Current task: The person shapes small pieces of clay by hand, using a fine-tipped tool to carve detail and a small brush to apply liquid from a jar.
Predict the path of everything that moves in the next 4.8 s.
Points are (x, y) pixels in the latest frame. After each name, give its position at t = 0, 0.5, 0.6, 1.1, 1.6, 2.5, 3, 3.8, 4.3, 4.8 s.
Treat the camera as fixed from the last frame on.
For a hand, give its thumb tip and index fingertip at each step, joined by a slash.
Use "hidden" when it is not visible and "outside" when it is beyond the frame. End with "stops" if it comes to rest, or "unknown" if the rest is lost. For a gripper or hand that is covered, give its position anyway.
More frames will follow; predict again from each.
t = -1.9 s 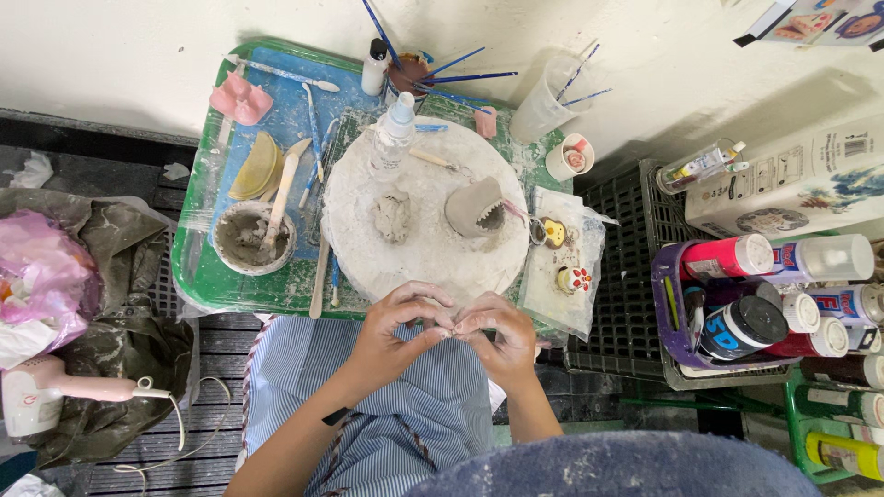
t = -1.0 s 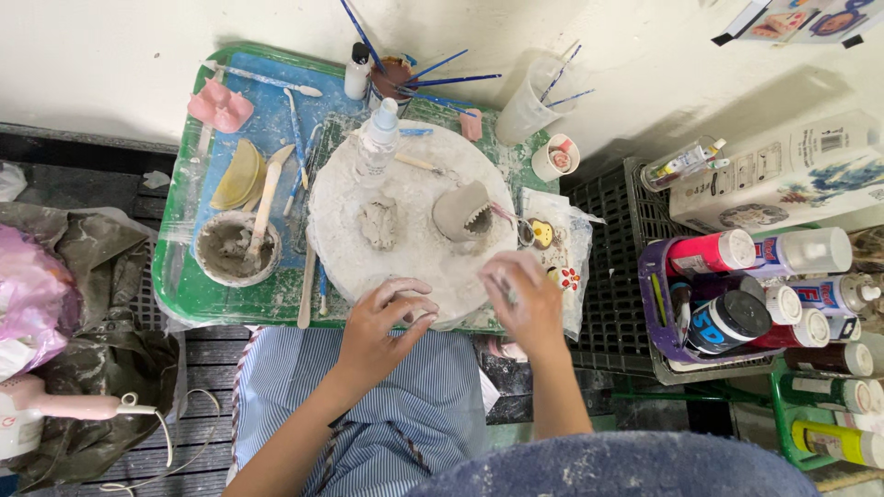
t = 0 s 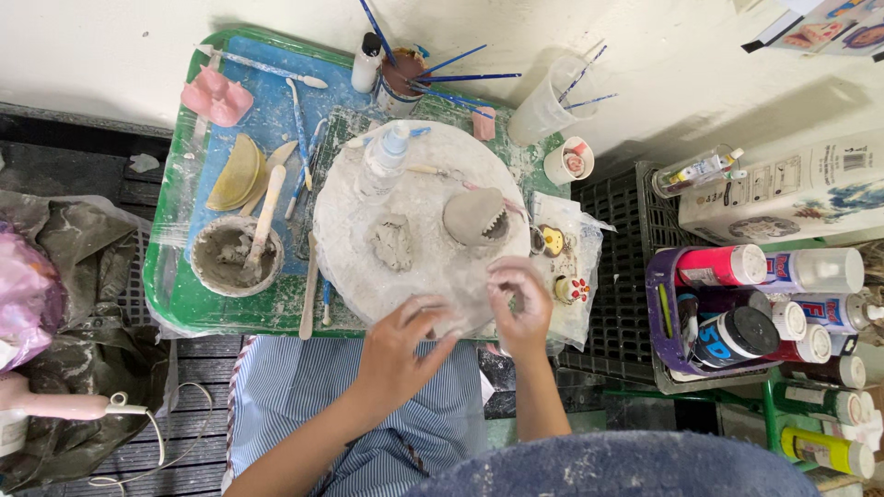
pink tweezers: (497, 199) (497, 199) (497, 199) (536, 193) (526, 335) (522, 318) (525, 314) (535, 244) (528, 243) (535, 244)
left hand: (458, 337)/(452, 320) (466, 317)/(463, 306) (460, 314)/(461, 307) (450, 307)/(448, 298) (444, 318)/(446, 304) (448, 331)/(453, 317) (449, 331)/(457, 317) (430, 300)/(429, 285) (433, 299)/(427, 287) (466, 276)/(459, 262)
right hand: (488, 284)/(491, 279) (490, 299)/(493, 298) (534, 258)/(537, 253) (545, 208)/(544, 190) (495, 319)/(497, 316) (492, 326)/(498, 316) (493, 324)/(499, 314) (507, 250)/(514, 237) stops

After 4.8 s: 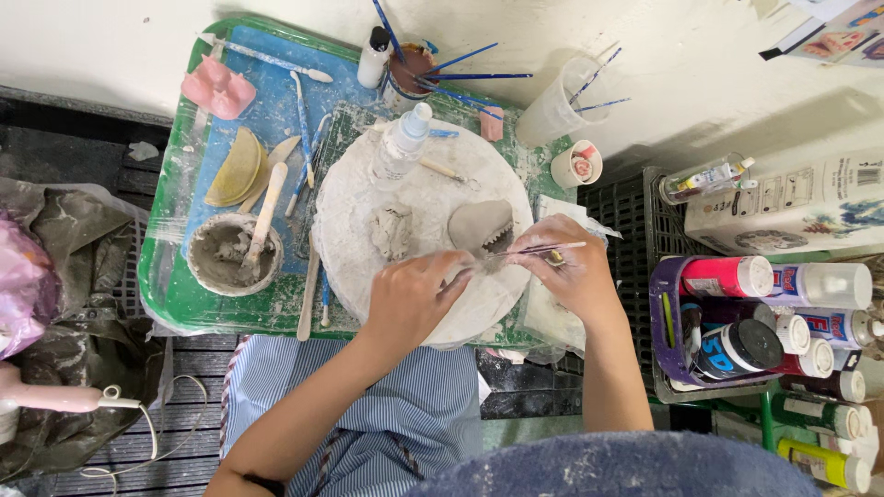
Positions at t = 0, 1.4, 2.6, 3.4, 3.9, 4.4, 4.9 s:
pink tweezers: (541, 248) (579, 251) (525, 275) (530, 277) (530, 268) stops
right hand: (514, 259)/(520, 246) (534, 242)/(539, 237) (515, 266)/(518, 264) (511, 264)/(515, 261) (515, 259)/(515, 256) stops

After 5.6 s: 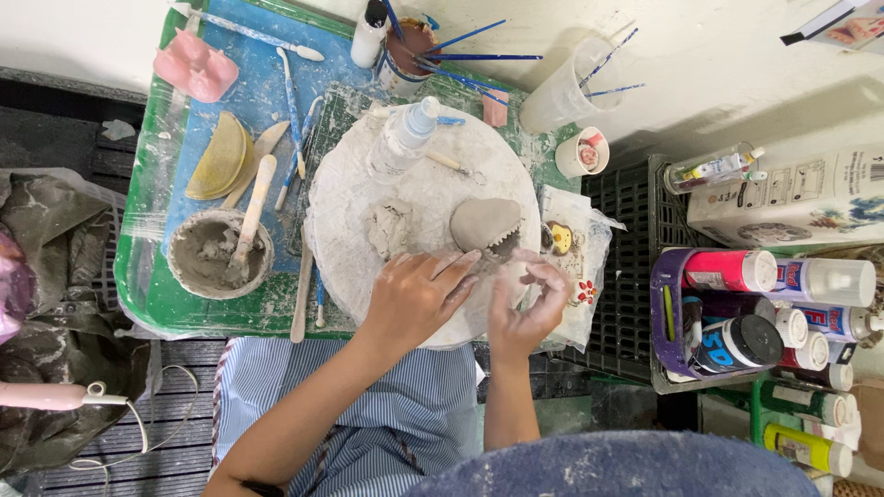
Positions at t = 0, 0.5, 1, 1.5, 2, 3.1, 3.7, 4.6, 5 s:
pink tweezers: (529, 289) (511, 282) (512, 282) (515, 283) (522, 288) (511, 285) (509, 285) (550, 303) (532, 321)
left hand: (469, 284)/(473, 254) (467, 282)/(471, 254) (466, 282)/(471, 253) (468, 284)/(473, 254) (469, 284)/(474, 252) (466, 284)/(469, 254) (464, 285)/(470, 253) (467, 285)/(470, 253) (391, 293)/(401, 270)
right hand: (506, 271)/(530, 270) (485, 257)/(508, 252) (485, 259)/(512, 250) (489, 259)/(513, 251) (500, 258)/(518, 251) (484, 255)/(512, 248) (483, 258)/(511, 248) (531, 270)/(555, 267) (519, 295)/(531, 290)

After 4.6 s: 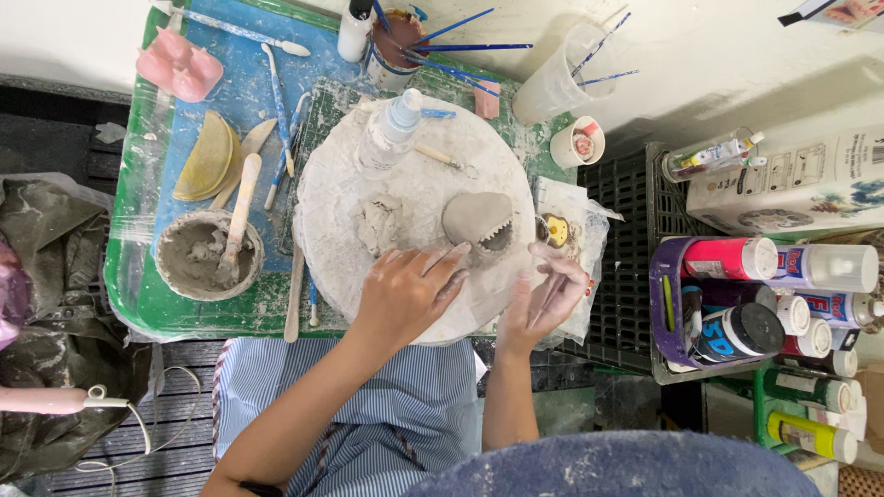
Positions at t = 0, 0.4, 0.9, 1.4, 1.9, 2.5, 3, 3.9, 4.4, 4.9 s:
pink tweezers: (544, 297) (527, 316) (539, 315) (519, 289) (501, 283) (506, 286) (504, 282) (502, 276) (509, 281) (523, 282)
left hand: (460, 280)/(462, 248) (383, 289)/(392, 266) (403, 336)/(408, 312) (420, 324)/(424, 297) (423, 317)/(429, 291) stops
right hand: (525, 264)/(548, 261) (514, 290)/(525, 284) (531, 296)/(525, 282) (511, 258)/(525, 257) (489, 263)/(506, 267) (494, 266)/(511, 267) (493, 263)/(509, 265) (492, 262)/(507, 262) (502, 264)/(517, 264) (513, 269)/(518, 262)

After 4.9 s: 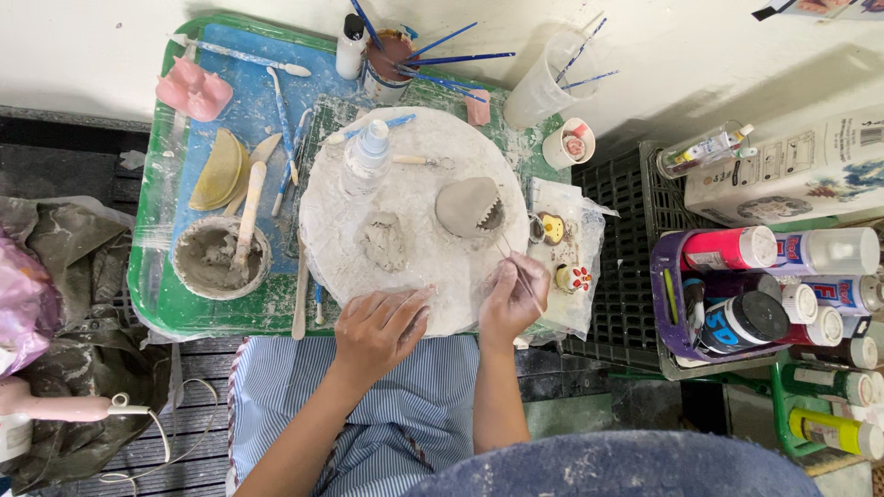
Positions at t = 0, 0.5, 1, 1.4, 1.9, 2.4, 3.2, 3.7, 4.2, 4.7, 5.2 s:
pink tweezers: (522, 276) (502, 276) (546, 279) (532, 245) (536, 257) (545, 257) (497, 282) (499, 279) (501, 278) (537, 299) (543, 322)
left hand: (423, 311)/(426, 291) (424, 313)/(426, 293) (420, 312)/(424, 290) (419, 312)/(423, 290) (417, 308)/(423, 289) (419, 309)/(424, 288) (418, 312)/(423, 292) (419, 312)/(426, 288) (419, 312)/(426, 290) (414, 311)/(416, 292) (409, 310)/(405, 294)
right hand: (512, 263)/(516, 257) (491, 260)/(501, 255) (537, 265)/(542, 262) (473, 243)/(524, 218) (487, 244)/(528, 229) (516, 238)/(535, 230) (488, 269)/(508, 264) (489, 264)/(507, 260) (493, 263)/(510, 257) (531, 279)/(543, 274) (529, 303)/(529, 293)

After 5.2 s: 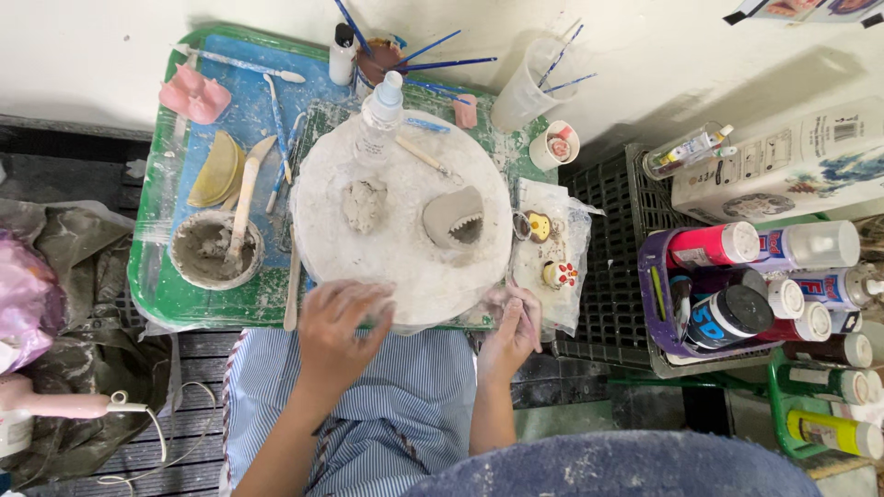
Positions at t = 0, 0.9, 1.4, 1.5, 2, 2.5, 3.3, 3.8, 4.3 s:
round white turntable: (402, 218) (409, 236) (406, 214) (405, 215) (411, 218) (400, 226) stops
pink tweezers: (526, 318) (480, 316) (530, 269) (532, 267) (538, 313) (509, 305) (420, 258) stops
bowl of clay slip: (215, 248) (215, 248) (215, 248) (215, 248) (215, 248) (215, 248) (215, 248) (195, 268) (206, 262)
left hand: (391, 304)/(386, 288) (374, 300)/(362, 277) (423, 339)/(422, 314) (427, 351)/(431, 327) (414, 303)/(423, 281) (407, 274)/(401, 259) (237, 306)/(104, 273) (238, 291)/(145, 244) (247, 288)/(154, 240)
right hand: (512, 299)/(513, 289) (463, 291)/(472, 287) (520, 262)/(520, 247) (526, 255)/(523, 238) (520, 291)/(516, 288) (488, 278)/(492, 274) (274, 338)/(276, 329) (213, 250)/(234, 216) (571, 95)/(605, 81)

